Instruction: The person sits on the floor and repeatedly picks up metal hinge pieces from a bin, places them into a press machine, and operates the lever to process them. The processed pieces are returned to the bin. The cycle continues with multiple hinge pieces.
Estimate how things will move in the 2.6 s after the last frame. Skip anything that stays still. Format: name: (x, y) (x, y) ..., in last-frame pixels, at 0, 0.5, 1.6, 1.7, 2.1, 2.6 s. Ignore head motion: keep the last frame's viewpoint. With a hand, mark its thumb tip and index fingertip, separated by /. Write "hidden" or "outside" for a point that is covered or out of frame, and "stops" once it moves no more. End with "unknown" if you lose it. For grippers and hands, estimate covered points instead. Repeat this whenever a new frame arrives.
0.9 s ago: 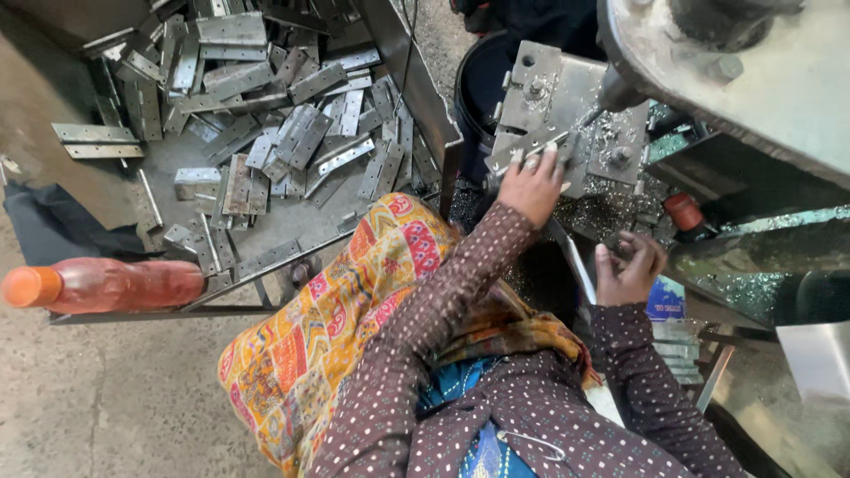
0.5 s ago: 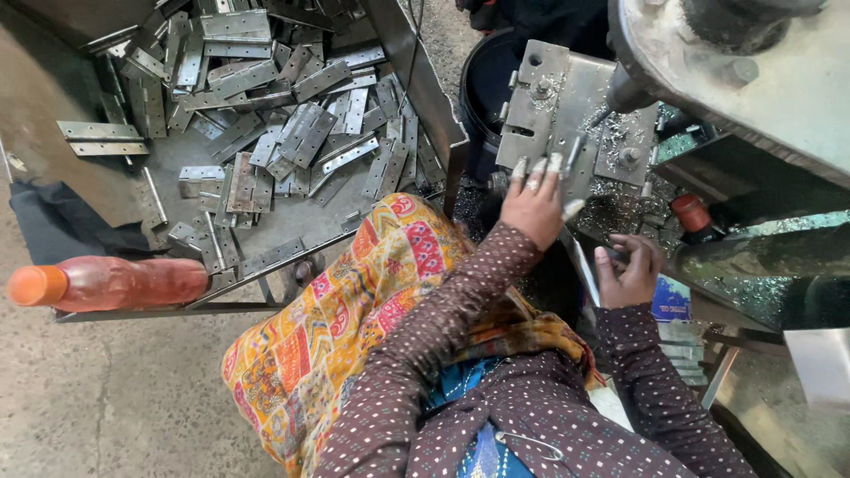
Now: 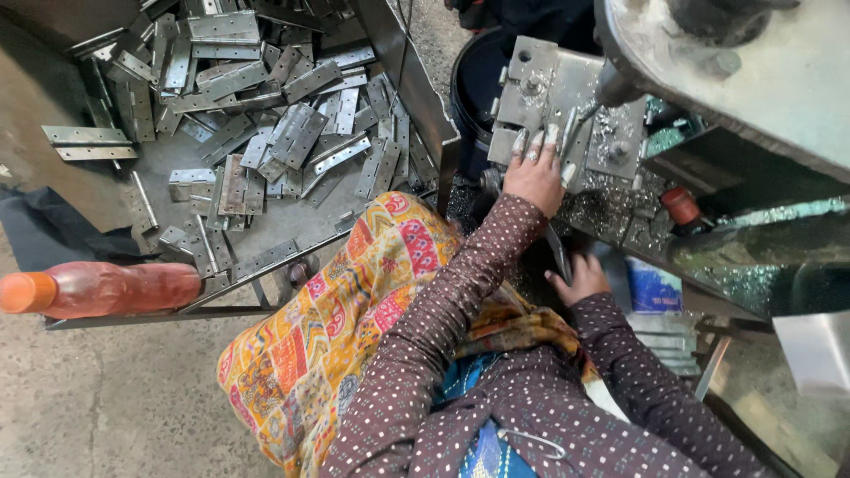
steel butt hinge: (567, 138) (568, 133) (567, 118) (570, 118) (571, 95) (577, 75)
metal machine lever handle: (559, 255) (569, 241) (554, 252) (563, 245) (549, 252) (572, 235)
left hand: (558, 179)/(553, 153) (557, 174)/(553, 154) (549, 175)/(548, 155) (554, 170)/(551, 151) (557, 157)/(557, 138) (560, 136)/(559, 126)
right hand: (546, 275)/(573, 254) (553, 269)/(581, 257) (547, 279)/(571, 260) (552, 274)/(580, 256) (543, 271)/(567, 256) (556, 259)/(585, 244)

